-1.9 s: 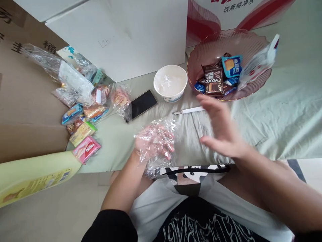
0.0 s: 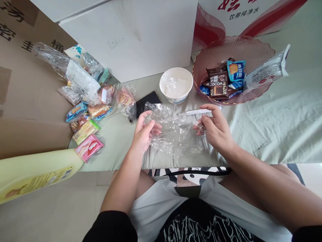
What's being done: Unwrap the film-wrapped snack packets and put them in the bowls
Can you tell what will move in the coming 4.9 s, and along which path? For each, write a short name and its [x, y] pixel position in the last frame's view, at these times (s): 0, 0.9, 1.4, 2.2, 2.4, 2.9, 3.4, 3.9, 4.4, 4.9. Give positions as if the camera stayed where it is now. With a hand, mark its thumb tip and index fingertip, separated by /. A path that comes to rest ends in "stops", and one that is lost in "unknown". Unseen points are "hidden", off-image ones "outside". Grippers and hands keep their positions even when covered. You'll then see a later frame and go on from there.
left hand: [157, 119]/[152, 113] [145, 115]/[139, 108] [148, 117]/[147, 118] [149, 120]/[147, 118] [150, 121]/[148, 118] [154, 123]/[151, 119] [156, 124]/[155, 122] [157, 124]/[157, 124] [158, 125]/[158, 125] [153, 122]/[152, 122]
right hand: [200, 115]/[199, 110] [199, 114]/[199, 110] [194, 124]/[188, 121] [200, 117]/[196, 114] [204, 116]/[196, 114] [202, 120]/[194, 110] [199, 119]/[195, 120] [200, 120]/[197, 122] [200, 121]/[197, 123] [203, 116]/[202, 119]

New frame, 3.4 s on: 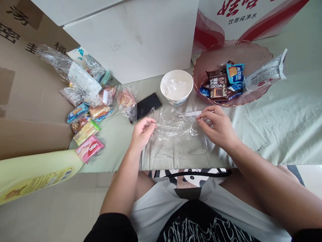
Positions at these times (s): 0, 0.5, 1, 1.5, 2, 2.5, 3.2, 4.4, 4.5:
clear plastic film: [176, 133] [177, 134] [178, 136] [177, 133] [183, 132] [177, 129] [177, 143] [178, 133] [178, 134]
left hand: [157, 125]/[156, 123] [158, 125]/[157, 125] [159, 127]/[159, 126] [154, 123]/[153, 124] [155, 122]/[152, 116] [148, 118]/[145, 115] [138, 116]/[138, 126] [173, 135]/[156, 112] [170, 134]/[162, 118]
right hand: [199, 120]/[196, 121] [200, 122]/[197, 123] [200, 122]/[197, 125] [204, 118]/[202, 120] [202, 116]/[201, 108] [201, 117]/[200, 110] [205, 140]/[195, 139] [189, 128]/[189, 113] [190, 128]/[188, 114]

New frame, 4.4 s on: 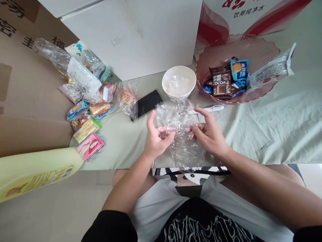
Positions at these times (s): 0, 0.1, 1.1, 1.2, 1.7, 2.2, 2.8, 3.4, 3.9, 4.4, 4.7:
clear plastic film: [180, 131] [181, 132] [182, 146] [181, 147] [180, 135] [176, 132] [180, 134] [177, 134] [177, 136] [179, 135] [180, 136]
left hand: [175, 133]/[158, 110] [172, 132]/[163, 116] [167, 133]/[166, 134] [171, 135]/[167, 125] [177, 133]/[174, 125] [163, 125]/[161, 123] [167, 127]/[166, 129] [169, 129]/[169, 129] [171, 129]/[171, 130] [177, 131]/[172, 130] [175, 132]/[174, 130]
right hand: [191, 126]/[191, 111] [192, 126]/[191, 111] [192, 132]/[190, 135] [190, 130]/[187, 129] [184, 132]/[187, 138] [187, 128]/[183, 127] [196, 119]/[189, 133] [188, 130]/[187, 134] [186, 135]/[183, 133] [188, 134]/[184, 130] [186, 136]/[182, 133]

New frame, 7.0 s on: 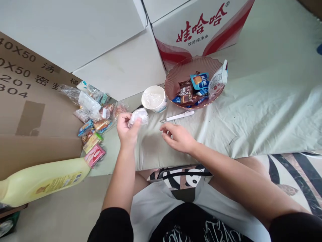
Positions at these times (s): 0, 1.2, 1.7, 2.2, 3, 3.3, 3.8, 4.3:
white utility knife: [178, 116] [178, 116] [174, 119] [173, 122] [177, 124] [186, 138] [181, 127] [185, 121]
pink and orange snack packet: [119, 110] [119, 110] [120, 117] [113, 121] [156, 135] [150, 133] [151, 133] [155, 134]
clear plastic film: [120, 108] [120, 108] [122, 114] [116, 121] [159, 130] [158, 132] stops
left hand: [140, 119]/[132, 121] [157, 105]/[157, 105] [125, 120]/[118, 115] [112, 125]/[112, 120] [143, 141]/[148, 140] [138, 131]/[144, 124] [140, 133]/[137, 126] [138, 131]/[137, 128]
right hand: [163, 135]/[159, 133] [166, 126]/[167, 130] [179, 126]/[171, 120] [175, 124]/[172, 124] [163, 129]/[170, 128] [175, 144]/[186, 146] [169, 133]/[174, 134] [174, 129]/[178, 128]

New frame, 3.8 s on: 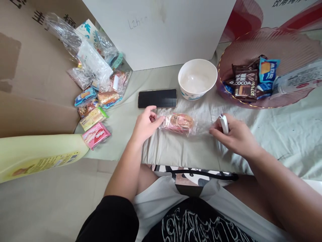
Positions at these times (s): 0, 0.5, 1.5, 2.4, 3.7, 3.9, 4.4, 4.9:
white utility knife: [224, 124] [232, 118] [229, 121] [203, 136] [210, 127] [215, 125] [212, 129] [209, 126]
pink and orange snack packet: [180, 123] [186, 125] [183, 121] [182, 122] [191, 126] [194, 126] [191, 124] [187, 119]
clear plastic film: [187, 124] [190, 125] [186, 121] [181, 120] [193, 126] [196, 126] [192, 123] [189, 118]
left hand: [163, 118]/[157, 109] [164, 117]/[160, 112] [162, 118]/[155, 112] [167, 110]/[164, 116] [195, 131]/[193, 121] [193, 128]/[193, 120] [193, 132]/[193, 123] [187, 126]/[192, 125]
right hand: [209, 129]/[216, 132] [219, 125]/[225, 125] [213, 128]/[216, 122] [199, 140]/[194, 138] [196, 129]/[199, 133] [202, 128]/[204, 135] [205, 130]/[200, 139] [204, 128]/[199, 132]

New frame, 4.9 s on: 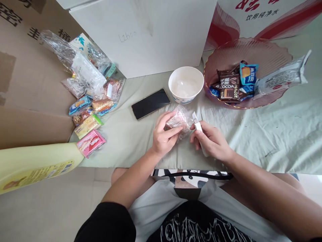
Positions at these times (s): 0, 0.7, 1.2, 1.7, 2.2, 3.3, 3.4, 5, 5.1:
white utility knife: [198, 128] [186, 127] [186, 129] [207, 116] [211, 121] stops
pink and orange snack packet: [179, 122] [178, 122] [174, 121] [176, 126] [175, 130] [179, 124] [179, 123] [179, 133] [179, 133]
clear plastic film: [180, 121] [180, 120] [176, 120] [177, 123] [175, 128] [177, 122] [180, 121] [171, 118] [172, 118]
left hand: [179, 129]/[183, 128] [180, 131]/[182, 132] [174, 127]/[178, 129] [177, 127]/[168, 120] [154, 118]/[153, 118] [161, 124]/[161, 121] [165, 126]/[162, 119] [135, 114]/[136, 114] [139, 117]/[136, 113]
right hand: [193, 130]/[190, 134] [189, 133]/[186, 137] [187, 135]/[194, 131] [211, 119]/[210, 116] [203, 131]/[199, 132] [199, 128]/[197, 130] [202, 125]/[199, 128] [225, 117]/[225, 112] [216, 124]/[213, 123]

